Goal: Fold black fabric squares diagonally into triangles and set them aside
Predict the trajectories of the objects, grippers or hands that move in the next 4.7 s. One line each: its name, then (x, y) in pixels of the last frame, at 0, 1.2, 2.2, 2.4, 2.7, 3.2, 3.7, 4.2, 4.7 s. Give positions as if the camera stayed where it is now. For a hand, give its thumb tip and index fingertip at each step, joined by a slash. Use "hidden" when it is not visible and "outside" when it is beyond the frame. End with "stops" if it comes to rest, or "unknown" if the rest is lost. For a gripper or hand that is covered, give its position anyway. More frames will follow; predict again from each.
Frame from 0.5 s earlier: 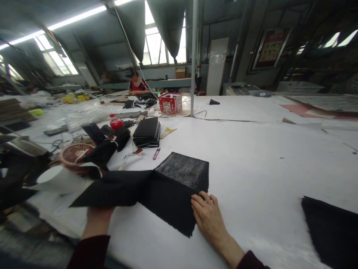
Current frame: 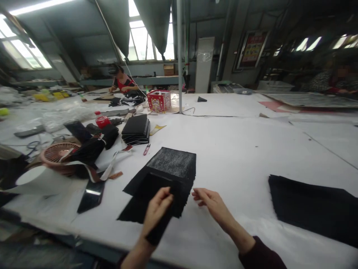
black fabric piece: (155, 205) (226, 229) (221, 221) (221, 221) (221, 223) (225, 236) (228, 245) (234, 248) (237, 250)
left hand: (185, 201)/(186, 201) (212, 200)/(218, 194) (208, 197)/(215, 189) (209, 196)/(213, 188) (207, 195)/(215, 185) (210, 203)/(218, 194) (212, 209)/(222, 198) (219, 213)/(232, 207) (227, 221)/(240, 216)
right hand: (199, 189)/(192, 192) (223, 200)/(217, 193) (220, 201)/(214, 192) (220, 200)/(214, 192) (221, 201)/(214, 193) (227, 206)/(220, 199) (236, 217)/(227, 207) (245, 226)/(236, 216) (258, 238)/(246, 227)

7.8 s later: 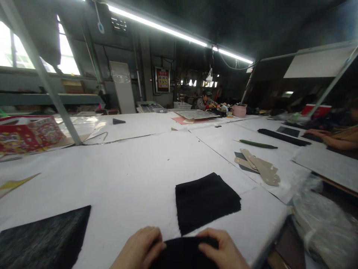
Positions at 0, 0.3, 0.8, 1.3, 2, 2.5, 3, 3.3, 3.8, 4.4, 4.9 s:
black fabric piece: (185, 256) (208, 201) (204, 203) (208, 198) stops
black fabric piece: (42, 243) (42, 243) (42, 243) outside outside outside hidden outside outside outside outside
left hand: (167, 233)/(164, 241) (191, 185)/(188, 188) (161, 201)/(160, 200) outside outside unknown
right hand: (204, 235)/(200, 231) (218, 183)/(215, 175) (210, 183)/(212, 173) (161, 220)/(164, 202) outside outside outside outside outside/(106, 268) outside/(99, 265) outside/(97, 267)

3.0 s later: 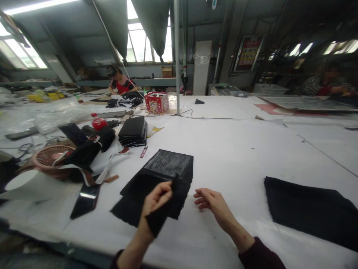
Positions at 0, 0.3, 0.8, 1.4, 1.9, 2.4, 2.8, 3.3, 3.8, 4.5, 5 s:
black fabric piece: (150, 202) (224, 233) (230, 235) (228, 225) (223, 217) (223, 217) (225, 221) (229, 233) (237, 240) (247, 250) (253, 252)
left hand: (185, 198)/(184, 200) (234, 238)/(239, 233) (218, 216)/(224, 209) (210, 201)/(219, 191) (209, 199)/(217, 190) (210, 198)/(214, 189) (208, 198)/(216, 191) (208, 199)/(220, 192) (214, 204)/(227, 198) (223, 212)/(238, 208) (232, 219)/(247, 217)
right hand: (202, 188)/(196, 194) (232, 206)/(232, 218) (225, 201)/(220, 199) (224, 204)/(218, 194) (222, 203)/(216, 194) (222, 203)/(215, 195) (223, 203)/(216, 196) (227, 201)/(220, 197) (237, 213)/(229, 207) (252, 229)/(243, 220) (266, 243)/(255, 232)

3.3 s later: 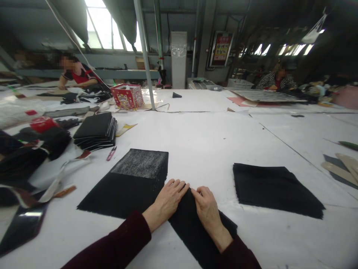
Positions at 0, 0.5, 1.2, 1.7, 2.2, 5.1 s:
black fabric piece: (194, 227) (198, 230) (201, 234) (202, 232) (203, 232) (270, 188)
left hand: (179, 195)/(191, 185) (184, 199)/(197, 190) (193, 205)/(207, 198) (201, 210)/(215, 205) (209, 219)/(225, 214) (142, 186)/(145, 189)
right hand: (196, 194)/(190, 190) (205, 204)/(199, 198) (219, 216)/(211, 209) (230, 226)/(221, 218) (238, 235)/(229, 226) (186, 186)/(182, 183)

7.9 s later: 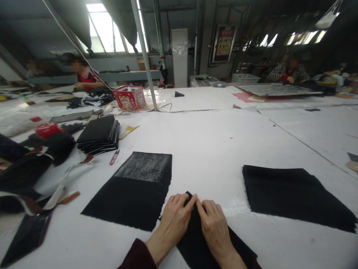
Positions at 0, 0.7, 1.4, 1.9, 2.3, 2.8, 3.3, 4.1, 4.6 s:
black fabric piece: (203, 238) (199, 232) (199, 229) (203, 246) (206, 254) (211, 259) (214, 262) (217, 263) (219, 266)
left hand: (189, 208)/(198, 196) (189, 205)/(194, 193) (186, 198)/(188, 187) (188, 209)/(196, 197) (188, 214)/(198, 202) (194, 221)/(207, 208) (200, 227)/(217, 218) (209, 235)/(228, 227) (221, 245)/(241, 239)
right hand: (204, 211)/(196, 198) (201, 210)/(194, 198) (202, 209)/(194, 197) (202, 211)/(195, 201) (212, 221)/(203, 210) (221, 231)/(212, 218) (230, 239)/(221, 226) (246, 255)/(235, 240) (257, 265)/(244, 249)

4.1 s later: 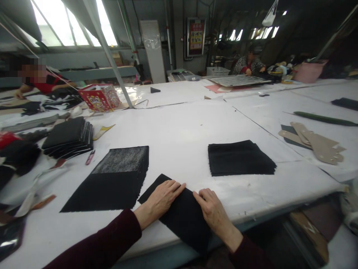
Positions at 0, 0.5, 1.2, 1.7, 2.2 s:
black fabric piece: (179, 210) (181, 211) (179, 211) (180, 212) (205, 191)
left hand: (175, 195)/(188, 186) (182, 199)/(196, 191) (189, 204)/(203, 195) (175, 187)/(176, 185) (190, 178)/(191, 180)
right hand: (199, 200)/(192, 194) (206, 204)/(198, 197) (213, 210)/(204, 201) (222, 208)/(209, 203) (222, 188)/(216, 182)

